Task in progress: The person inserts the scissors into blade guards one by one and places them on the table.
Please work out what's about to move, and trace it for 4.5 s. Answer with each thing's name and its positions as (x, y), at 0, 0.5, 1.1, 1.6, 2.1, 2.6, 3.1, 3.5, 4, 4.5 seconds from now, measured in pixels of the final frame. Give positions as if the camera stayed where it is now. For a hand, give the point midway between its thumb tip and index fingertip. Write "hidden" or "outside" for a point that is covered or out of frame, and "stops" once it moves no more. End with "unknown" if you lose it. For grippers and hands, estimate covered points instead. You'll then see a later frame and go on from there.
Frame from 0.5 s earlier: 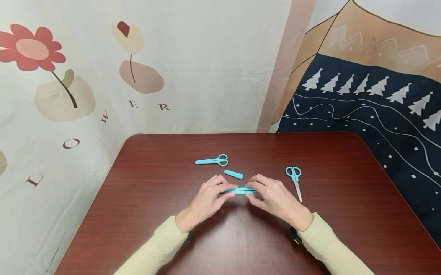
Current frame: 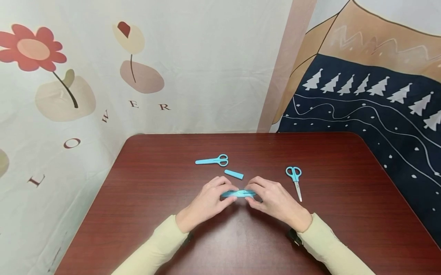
light blue scissors: (245, 193) (243, 194) (235, 189) (219, 182) (215, 181) stops
light blue blade guard: (234, 193) (233, 194) (224, 189) (209, 182) (205, 181) stops
left hand: (232, 196) (231, 196) (220, 191) (204, 184) (201, 183) (200, 183) (200, 180) (202, 179) (201, 189) (201, 193)
right hand: (240, 196) (238, 197) (245, 188) (257, 187) (267, 186) (270, 187) (282, 182) (297, 182) (292, 183) (285, 187)

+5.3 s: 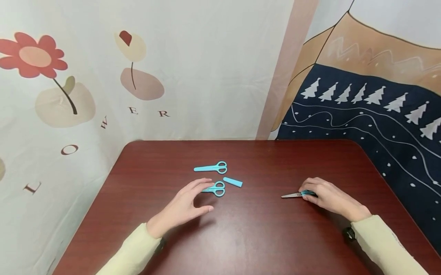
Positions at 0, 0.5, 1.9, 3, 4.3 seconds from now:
light blue scissors: (302, 194) (300, 195) (303, 199) (292, 197) (279, 196)
light blue blade guard: (233, 182) (233, 182) (238, 183) (231, 185) (224, 191)
left hand: (208, 197) (224, 184) (236, 185) (228, 188) (224, 195)
right hand: (296, 197) (296, 199) (293, 201) (283, 199) (269, 197)

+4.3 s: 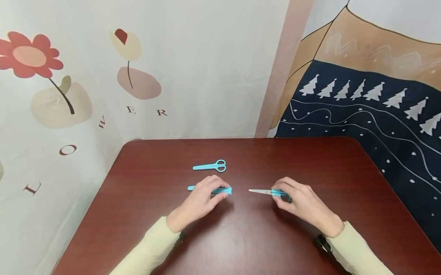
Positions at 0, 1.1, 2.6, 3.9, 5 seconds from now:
light blue scissors: (272, 192) (255, 195) (251, 196) (246, 198) (246, 198)
light blue blade guard: (223, 190) (219, 195) (222, 197) (225, 198) (228, 198)
left hand: (222, 194) (219, 196) (223, 199) (226, 200) (229, 200)
right hand: (268, 196) (253, 198) (247, 199) (242, 201) (241, 201)

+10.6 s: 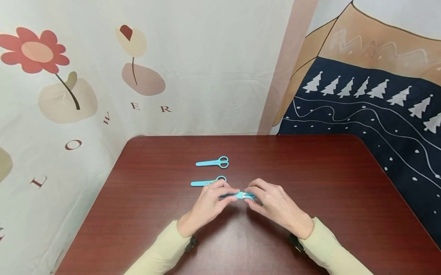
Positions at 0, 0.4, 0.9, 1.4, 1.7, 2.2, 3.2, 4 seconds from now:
light blue scissors: (246, 196) (245, 195) (245, 196) (244, 199) (242, 201) (240, 202) (221, 196) (216, 202)
light blue blade guard: (234, 196) (234, 195) (233, 196) (232, 199) (231, 200) (229, 201) (209, 196) (204, 202)
left hand: (232, 197) (232, 196) (233, 198) (233, 202) (231, 203) (229, 204) (207, 199) (201, 205)
right hand: (240, 199) (238, 199) (239, 199) (239, 202) (237, 202) (236, 203) (267, 186) (284, 178)

